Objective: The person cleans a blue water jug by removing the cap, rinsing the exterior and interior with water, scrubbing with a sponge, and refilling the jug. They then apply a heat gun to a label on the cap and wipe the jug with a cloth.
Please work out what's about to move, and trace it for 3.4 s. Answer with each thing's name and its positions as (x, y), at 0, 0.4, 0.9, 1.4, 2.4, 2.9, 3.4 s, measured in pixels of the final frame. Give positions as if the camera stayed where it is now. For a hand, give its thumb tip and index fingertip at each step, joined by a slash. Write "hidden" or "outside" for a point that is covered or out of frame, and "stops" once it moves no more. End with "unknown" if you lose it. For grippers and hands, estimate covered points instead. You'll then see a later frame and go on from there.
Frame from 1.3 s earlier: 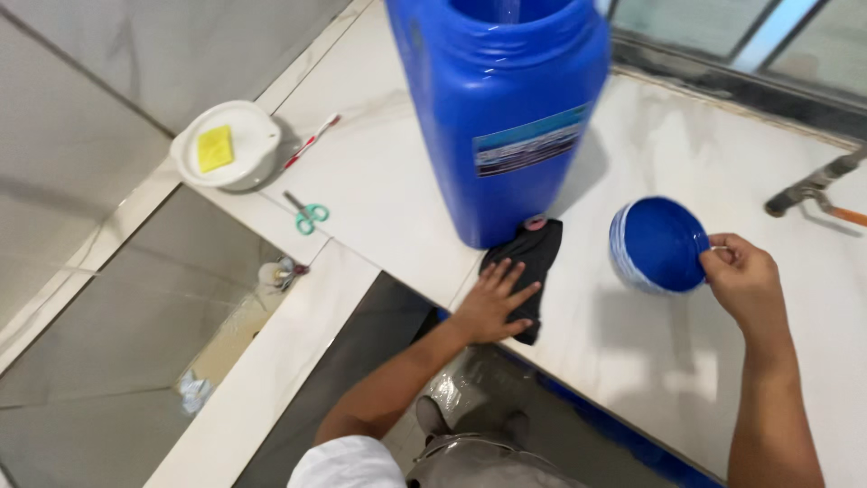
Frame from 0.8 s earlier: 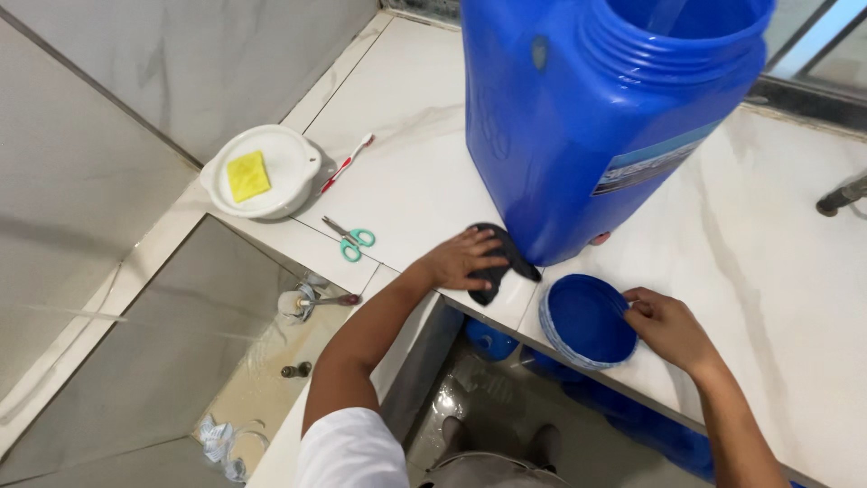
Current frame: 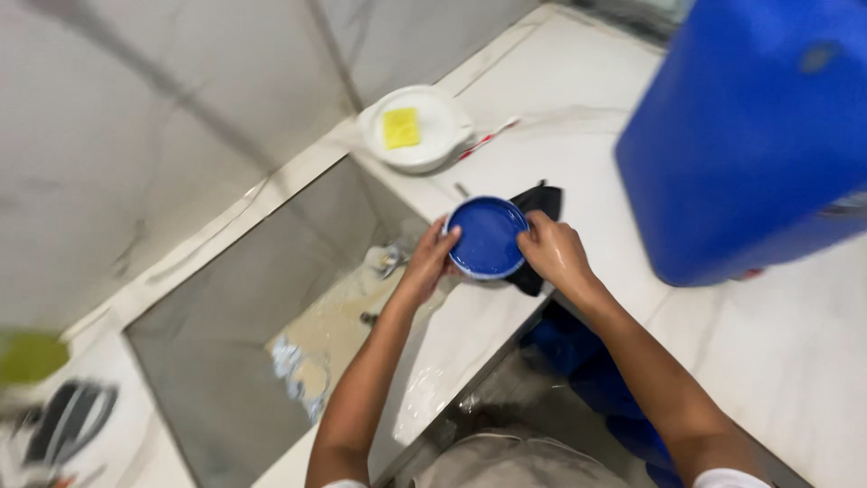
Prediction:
blue jug cap: (485, 237) (299, 193) (352, 227) (433, 164) (524, 149) (520, 75) (593, 35)
left hand: (445, 225)/(453, 219) (260, 192)/(281, 191) (349, 211)/(337, 208) (433, 185)/(422, 173) (489, 154)/(515, 140) (473, 90)/(501, 62) (561, 32)/(580, 13)
right hand: (522, 233)/(525, 219) (425, 251)/(423, 234) (476, 255)/(472, 244) (826, 256)/(796, 255) (726, 142)/(715, 128) (702, 163)/(707, 119) (713, 156)/(703, 123)

